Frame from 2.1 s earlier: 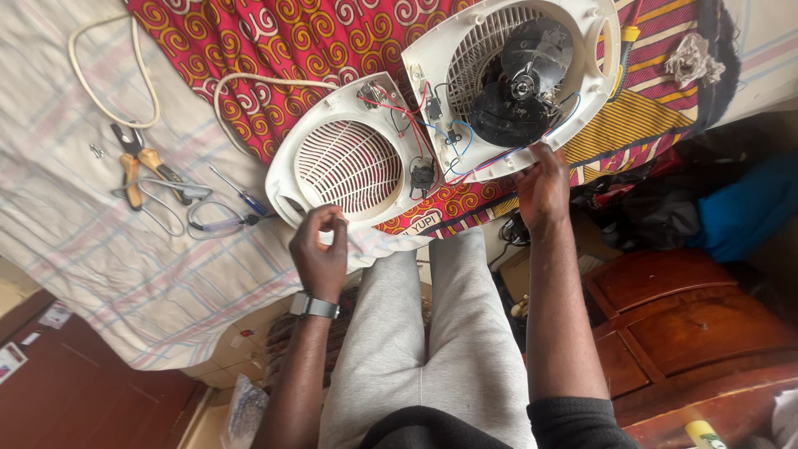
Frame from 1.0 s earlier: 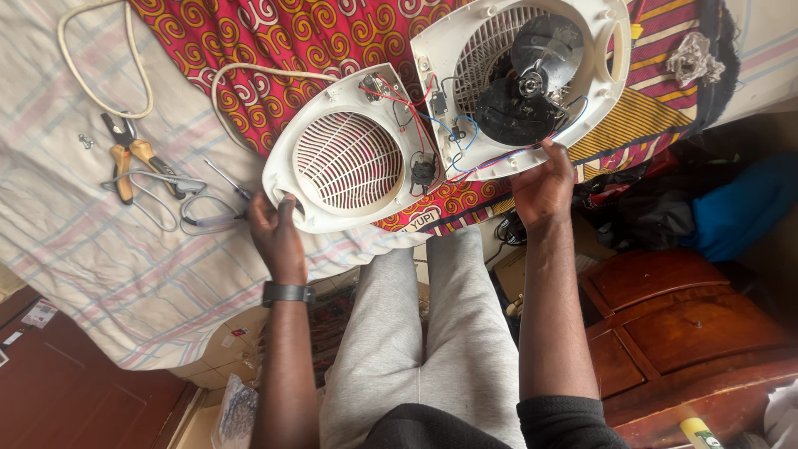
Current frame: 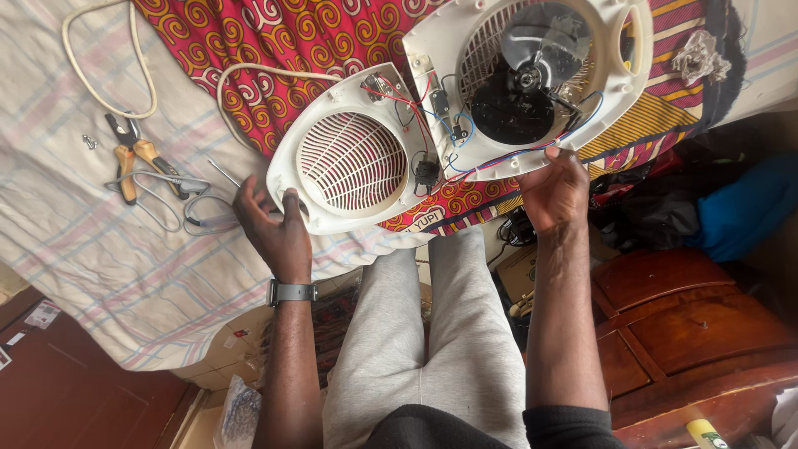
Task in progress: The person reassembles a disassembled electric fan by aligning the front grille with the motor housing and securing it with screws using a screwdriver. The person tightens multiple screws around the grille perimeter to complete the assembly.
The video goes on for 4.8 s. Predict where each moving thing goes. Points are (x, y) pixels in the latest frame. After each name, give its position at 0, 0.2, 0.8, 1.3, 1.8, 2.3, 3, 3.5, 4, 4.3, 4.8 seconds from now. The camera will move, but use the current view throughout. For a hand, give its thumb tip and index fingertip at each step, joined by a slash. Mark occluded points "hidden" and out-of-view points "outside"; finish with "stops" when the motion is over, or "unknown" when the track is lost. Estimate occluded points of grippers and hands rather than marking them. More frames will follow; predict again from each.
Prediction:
white fan motor housing with black blades: (529, 77) (540, 77) (544, 83) (553, 77) (543, 79) (515, 70) (513, 50) (523, 83) (524, 92) (522, 91) (520, 131)
left hand: (292, 194)/(256, 179) (316, 191)/(300, 180) (406, 193)/(398, 180) (456, 164)/(450, 145) (473, 142)/(453, 134) (599, 111)/(614, 97) (579, 115)/(578, 106) (585, 253)/(566, 253) (517, 210)/(510, 207) (510, 202)/(505, 202) (478, 213)/(467, 170)
right hand: (548, 150)/(547, 134) (549, 162)/(562, 125) (550, 174)/(574, 130) (568, 161)/(579, 134) (561, 158)/(571, 133) (574, 145)/(578, 113) (550, 144)/(545, 122) (672, 179)/(657, 168) (596, 140)/(590, 111) (590, 161)/(604, 106) (532, 227)/(578, 199)

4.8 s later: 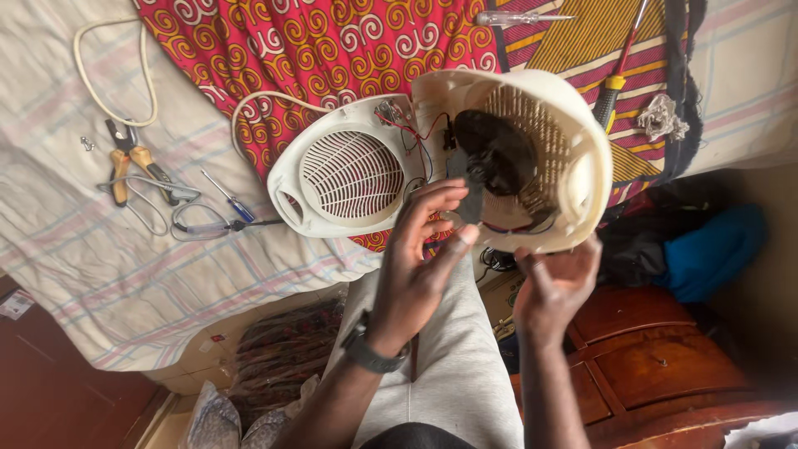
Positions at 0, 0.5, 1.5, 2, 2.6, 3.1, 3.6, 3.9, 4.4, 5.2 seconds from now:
white fan motor housing with black blades: (514, 156) (439, 177) (354, 179) (354, 179) (355, 167) (346, 168) (336, 167) (338, 164) (359, 147) (315, 144)
white fan front grille cover: (349, 171) (349, 171) hidden hidden hidden hidden hidden (407, 145) (429, 123) (378, 111)
left hand: (469, 233)/(461, 191) (418, 256)/(413, 211) (258, 229)/(274, 222) (280, 215)/(267, 195) (295, 204)/(274, 180) (293, 190)/(283, 169) (284, 183)/(281, 161) (280, 174)/(291, 159) (303, 179)/(312, 164) (299, 173)/(308, 163)
right hand: (521, 249)/(566, 224) (435, 274)/(465, 261) (442, 159)/(439, 138) (453, 169)/(451, 151) (449, 218)/(458, 203) (453, 216)/(457, 207) (439, 208)/(429, 217) (455, 196)/(457, 185) (484, 168)/(491, 161) (490, 180)/(492, 174)

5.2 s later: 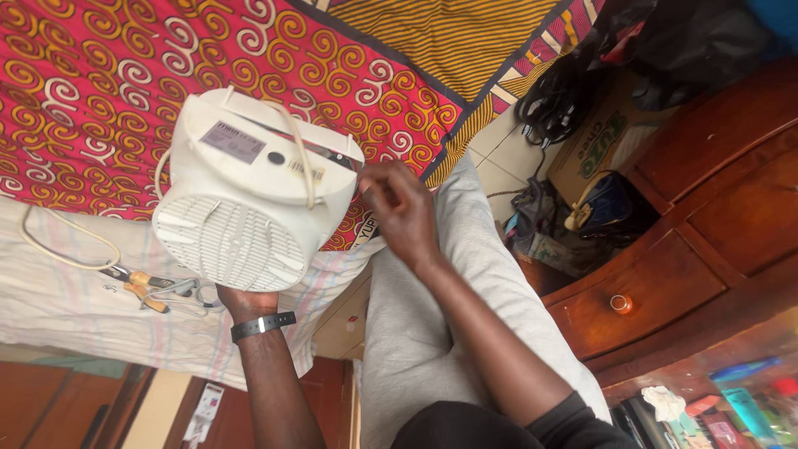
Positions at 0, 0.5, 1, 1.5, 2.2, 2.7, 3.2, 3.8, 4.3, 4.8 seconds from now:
white fan motor housing with black blades: (249, 193) (257, 198) (264, 178) (257, 186) (283, 179) (285, 184) (286, 191) (279, 189) stops
white fan front grille cover: (284, 130) (286, 137) (302, 114) (291, 117) (307, 107) (294, 111) (298, 116) (291, 125) (286, 115) (285, 108)
left hand: (218, 247)/(232, 228) (226, 247)/(243, 229) (231, 232)/(245, 210) (231, 245)/(236, 228) (161, 216)/(134, 203) (236, 166)/(185, 120) (227, 163)/(191, 127) (210, 178)/(185, 139) (210, 168)/(179, 134) (221, 151)/(193, 115)
right hand: (364, 181)/(366, 171) (357, 199)/(360, 184) (367, 185)/(365, 167) (365, 179)/(371, 159) (344, 194)/(373, 157) (346, 193)/(370, 160) (348, 185)/(371, 163) (341, 198)/(366, 173) (340, 181)/(364, 142) (341, 172)/(369, 132)

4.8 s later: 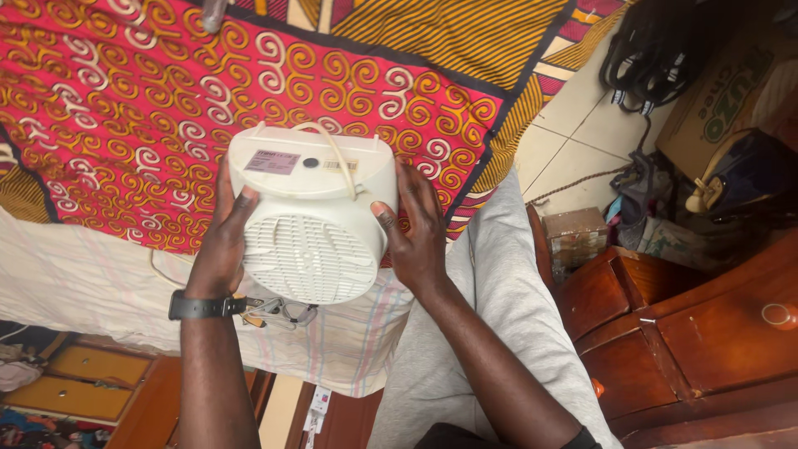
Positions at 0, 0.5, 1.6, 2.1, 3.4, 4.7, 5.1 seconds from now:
white fan motor housing with black blades: (312, 217) (328, 240) (313, 257) stops
white fan front grille cover: (317, 138) (311, 162) (284, 183) stops
left hand: (256, 187)/(234, 147) (281, 222)/(262, 165) (279, 233)/(263, 171) stops
right hand: (372, 204)/(403, 158) (374, 212)/(399, 165) (310, 247)/(313, 191) (314, 247)/(316, 199) (314, 247)/(316, 195) (314, 248)/(316, 202) (315, 248)/(316, 203)

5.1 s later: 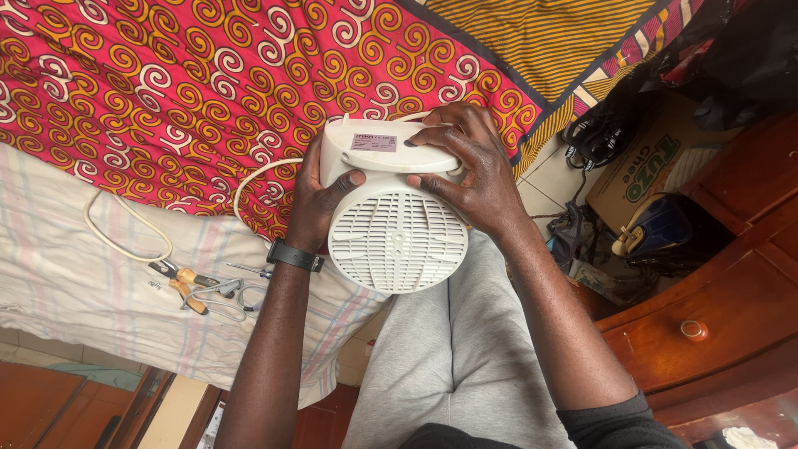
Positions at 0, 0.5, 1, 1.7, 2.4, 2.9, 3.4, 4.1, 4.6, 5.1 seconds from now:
white fan motor housing with black blades: (395, 207) (396, 206) (396, 206) (402, 206) (464, 136) (467, 129) (447, 148) (442, 155) stops
left hand: (363, 176)/(341, 126) (362, 175)/(343, 126) (364, 174)/(343, 126) (366, 196)/(336, 134) (377, 184)/(367, 160) (393, 182)/(381, 156) (425, 235)/(418, 207) (394, 216)/(390, 193) (381, 206)/(369, 198) (388, 215)/(368, 218)
right hand: (407, 187)/(416, 143) (407, 186)/(417, 143) (405, 184)/(419, 131) (484, 163)/(483, 122) (554, 114)/(534, 115) (603, 93)/(578, 83) (518, 70)/(528, 49) (430, 62)/(453, 52) (439, 55)/(457, 54) (491, 96)/(502, 67)

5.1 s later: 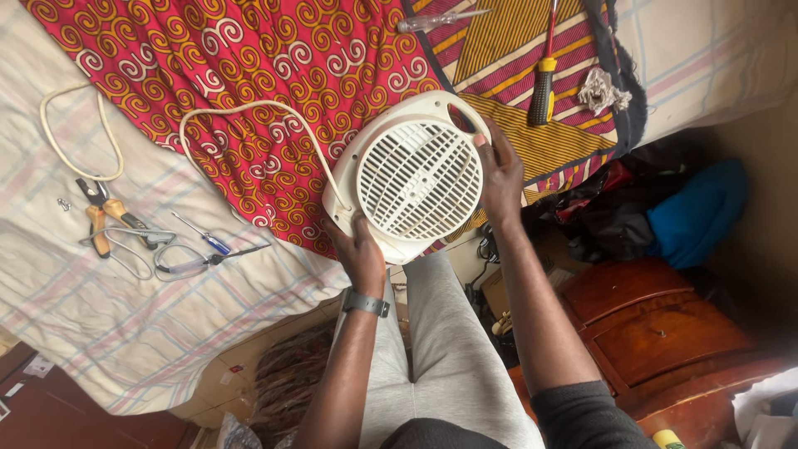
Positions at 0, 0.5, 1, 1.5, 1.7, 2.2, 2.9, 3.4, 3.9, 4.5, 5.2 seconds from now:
white fan motor housing with black blades: (411, 177) (406, 169) (413, 153) stops
screwdriver with black and yellow handle: (546, 70) (546, 70) (568, 74) (511, 216) (500, 204) (476, 200) (466, 183) (448, 191) (443, 171) (453, 180) (465, 176)
left hand: (356, 215)/(327, 216) (359, 216)/(345, 214) (390, 208)/(326, 155) (428, 194)/(372, 107) (429, 195)/(374, 107) (432, 194)/(373, 108) (433, 190)/(374, 103) (430, 190)/(363, 126) (429, 182)/(375, 143) (432, 178)/(379, 141) (422, 166)/(399, 131)
right hand: (478, 137)/(484, 120) (475, 101)/(476, 91) (564, 84)/(582, 77) (511, 221)/(550, 211) (498, 215)/(530, 207) (467, 206)/(491, 192) (459, 195)/(499, 191) (456, 227)/(446, 194) (434, 184)/(445, 170) (450, 195)/(464, 161) (479, 221)/(470, 195)

